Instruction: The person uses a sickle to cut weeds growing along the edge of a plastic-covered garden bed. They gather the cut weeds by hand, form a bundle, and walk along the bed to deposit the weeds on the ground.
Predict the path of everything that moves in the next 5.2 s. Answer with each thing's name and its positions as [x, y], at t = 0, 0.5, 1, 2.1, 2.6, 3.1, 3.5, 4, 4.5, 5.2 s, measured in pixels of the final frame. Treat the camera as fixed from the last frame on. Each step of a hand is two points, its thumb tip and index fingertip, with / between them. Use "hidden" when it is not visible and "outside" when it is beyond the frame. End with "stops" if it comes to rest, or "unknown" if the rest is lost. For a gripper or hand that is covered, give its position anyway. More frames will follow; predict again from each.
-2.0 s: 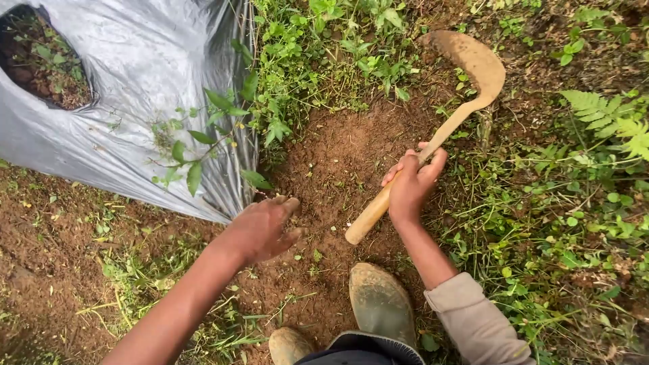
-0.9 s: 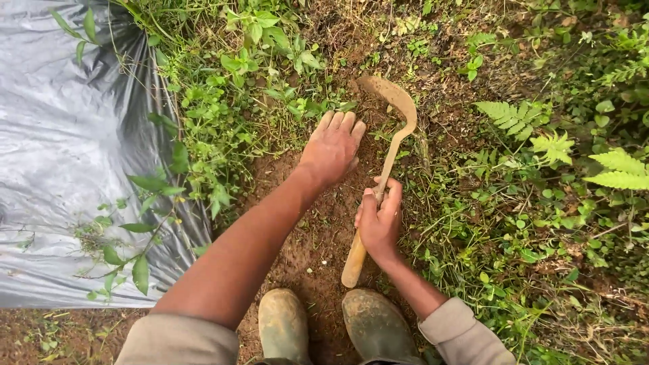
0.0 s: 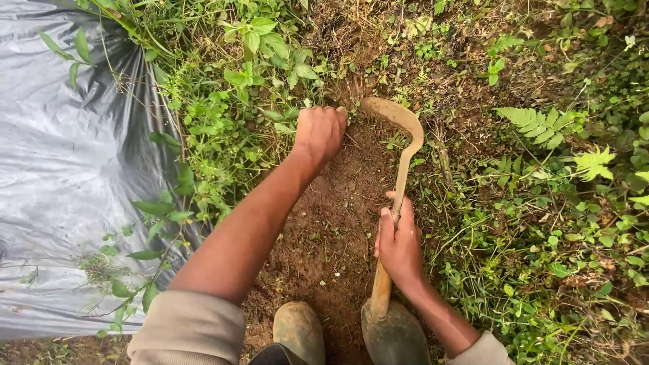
sickle with wooden handle: [402, 180] [413, 180] [421, 209] [420, 179] [427, 193] [462, 180] [490, 176] [486, 180] [413, 179] [399, 186]
left hand: [342, 120]/[326, 132] [340, 123]/[326, 130] [323, 129]/[304, 121] [362, 129]/[352, 131] [364, 116]/[354, 137] [384, 114]/[366, 127] [388, 68]/[384, 67] [407, 104]/[399, 64] [304, 140]/[312, 125] [326, 132]/[332, 123]
right hand: [387, 213]/[388, 196] [399, 215]/[400, 197] [411, 244]/[412, 223] [408, 216]/[410, 194] [415, 235]/[419, 207] [434, 228]/[437, 199] [445, 228]/[448, 201] [440, 233]/[440, 208] [398, 218]/[393, 198] [378, 222]/[379, 202]

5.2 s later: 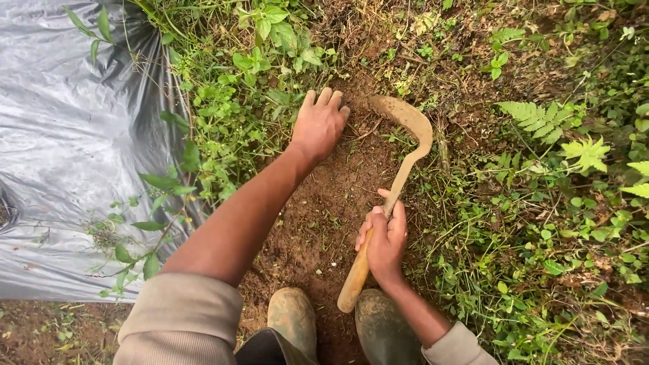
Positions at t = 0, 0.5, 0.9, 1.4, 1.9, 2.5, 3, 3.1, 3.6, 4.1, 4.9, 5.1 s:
sickle with wooden handle: [401, 178] [399, 174] [382, 167] [421, 132] [412, 131] [368, 152] [372, 159] [384, 154] [378, 161] [378, 144] [354, 159] [377, 142]
left hand: [334, 123]/[340, 114] [321, 112]/[324, 104] [320, 143]/[314, 126] [327, 119]/[300, 91] [303, 115]/[297, 122] [302, 119]/[298, 117] [305, 121]/[299, 130] [303, 120]/[299, 133] [301, 119]/[297, 134] [305, 118]/[299, 134] [308, 126]/[304, 144] [316, 128]/[315, 150]
right hand: [378, 213]/[380, 194] [381, 207]/[380, 189] [365, 195]/[364, 178] [387, 174]/[397, 151] [380, 166]/[381, 161] [361, 189]/[360, 181] [362, 195]/[362, 192] [375, 193]/[373, 190] [373, 199]/[372, 192] [372, 180]/[369, 172] [357, 193]/[358, 184] [370, 179]/[369, 168]

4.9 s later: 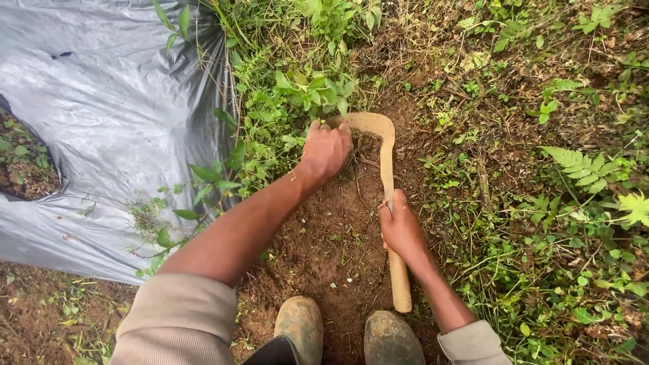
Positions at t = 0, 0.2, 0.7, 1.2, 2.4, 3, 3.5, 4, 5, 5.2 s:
sickle with wooden handle: [386, 178] [414, 165] [415, 180] [427, 193] [415, 202] [415, 207] [388, 238] [419, 222] [425, 164] [439, 163]
left hand: [347, 140]/[338, 157] [355, 144]/[348, 165] [342, 157]/[329, 163] [367, 150]/[348, 121] [325, 152]/[316, 150] [320, 155]/[314, 152] [326, 150]/[320, 149] [340, 180]/[339, 159] [332, 140]/[330, 131] [334, 135]/[331, 128]
right hand: [386, 212]/[387, 203] [403, 200]/[402, 189] [398, 218]/[398, 211] [406, 226]/[408, 215] [402, 237]/[400, 234] [406, 238]/[405, 233] [379, 267]/[379, 265] [405, 257]/[405, 248] [406, 200]/[406, 188] [405, 196]/[409, 185]

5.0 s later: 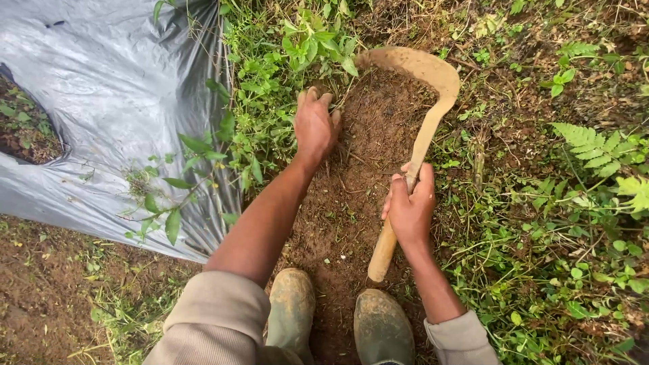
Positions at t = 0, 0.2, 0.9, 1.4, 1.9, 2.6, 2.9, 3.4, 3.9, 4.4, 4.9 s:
sickle with wooden handle: [423, 142] [437, 141] [436, 149] [425, 155] [430, 160] [433, 163] [424, 164] [417, 159] [407, 159] [428, 157] [398, 153]
left hand: [334, 116]/[333, 106] [336, 110]/[333, 102] [352, 105]/[346, 95] [360, 122]/[346, 103] [370, 146]/[356, 115] [352, 153]/[354, 138] [349, 125]/[313, 104] [328, 132]/[322, 141] [331, 128]/[327, 141] [318, 139]/[308, 150] [307, 152]/[308, 169]
right hand: [400, 180]/[401, 167] [400, 175]/[404, 164] [411, 187]/[414, 172] [403, 190]/[406, 177] [406, 192]/[410, 178] [406, 198]/[410, 184] [402, 199]/[403, 186] [388, 196]/[393, 178] [395, 199]/[396, 190] [393, 195]/[395, 186] [388, 194]/[388, 187]

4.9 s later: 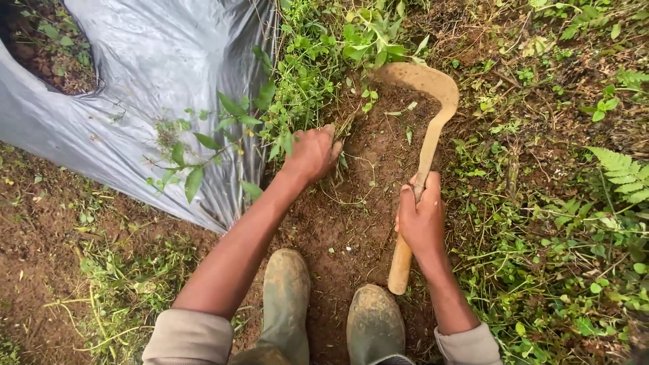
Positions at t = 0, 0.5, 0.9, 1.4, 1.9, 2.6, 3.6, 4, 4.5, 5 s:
sickle with wooden handle: [427, 152] [477, 165] [440, 161] [441, 163] [445, 159] [432, 159] [434, 191] [431, 190] [401, 149] [400, 137]
bunch of leafy green weeds: [223, 142] [223, 142] [223, 142] [223, 142] [223, 142] [223, 142] [223, 142] [217, 140] [261, 145] [282, 162]
left hand: [334, 138]/[330, 155] [333, 168]/[316, 148] [363, 129]/[342, 117] [348, 125]/[348, 125] [353, 125]/[350, 124] [340, 154]/[334, 156] [327, 154]/[333, 137] [297, 135]/[269, 92] [288, 126]/[288, 127] [307, 137]/[300, 136]
right hand: [410, 190]/[411, 184] [445, 202]/[454, 196] [420, 196]/[421, 187] [425, 199]/[426, 191] [418, 193]/[419, 182] [414, 190]/[412, 183] [419, 225]/[418, 213] [417, 227]/[417, 213] [390, 193]/[388, 174] [389, 181]/[389, 162]

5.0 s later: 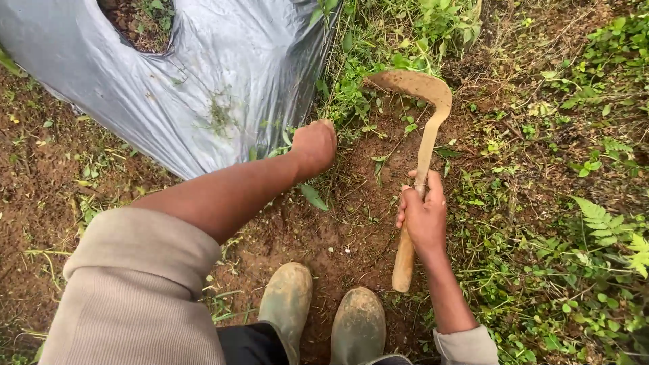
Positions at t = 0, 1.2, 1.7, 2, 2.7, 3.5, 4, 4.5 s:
sickle with wooden handle: [425, 154] [387, 173] [389, 175] [391, 174] [415, 156] [390, 126] [430, 136] [468, 134]
bunch of leafy green weeds: [302, 157] [318, 154] [315, 152] [288, 153] [291, 146] [293, 138] [292, 135] [345, 125]
left hand: [329, 140]/[321, 138] [342, 175]/[326, 135] [342, 177]/[328, 134] [349, 140]/[332, 126] [344, 143]/[340, 133] [343, 134]/[340, 129] [341, 139]/[355, 123] [356, 135]/[351, 122]
right hand: [408, 190]/[410, 175] [381, 203]/[381, 197] [386, 205]/[386, 202] [385, 202]/[387, 200] [417, 185]/[422, 169] [395, 157]/[400, 141] [448, 170]/[448, 164] [478, 167]/[486, 156]

